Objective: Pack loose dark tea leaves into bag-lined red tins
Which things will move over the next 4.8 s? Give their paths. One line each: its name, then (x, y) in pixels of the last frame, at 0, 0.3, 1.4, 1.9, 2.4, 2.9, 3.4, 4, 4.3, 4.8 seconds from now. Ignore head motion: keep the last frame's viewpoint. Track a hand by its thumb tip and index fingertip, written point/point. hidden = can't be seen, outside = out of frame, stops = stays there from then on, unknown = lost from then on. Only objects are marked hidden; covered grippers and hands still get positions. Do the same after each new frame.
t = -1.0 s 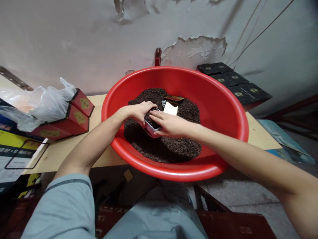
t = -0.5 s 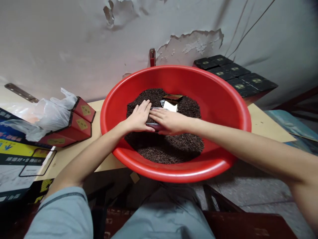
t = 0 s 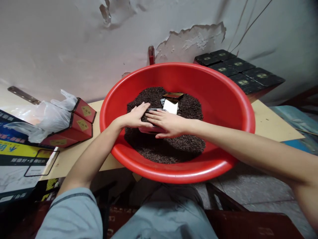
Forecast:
clear plastic liner bag: (151, 119) (153, 118) (150, 120) (153, 116) (153, 115) (151, 111) (151, 109) (152, 113) (149, 117) (150, 118)
left hand: (152, 127)/(151, 105) (153, 120)/(152, 105) (148, 104)/(149, 115) (140, 106)/(145, 101) (144, 117)/(142, 108) (130, 117)/(136, 105) (122, 112)/(123, 98) (151, 114)/(149, 115) (149, 125)/(148, 104) (142, 115)/(159, 109)
right hand: (155, 135)/(144, 118) (162, 130)/(153, 118) (150, 129)/(144, 112) (159, 115)/(166, 113) (159, 111)/(167, 109) (167, 109)/(172, 105) (175, 103)/(173, 90) (148, 120)/(150, 118) (153, 114)/(152, 116) (153, 121)/(153, 122)

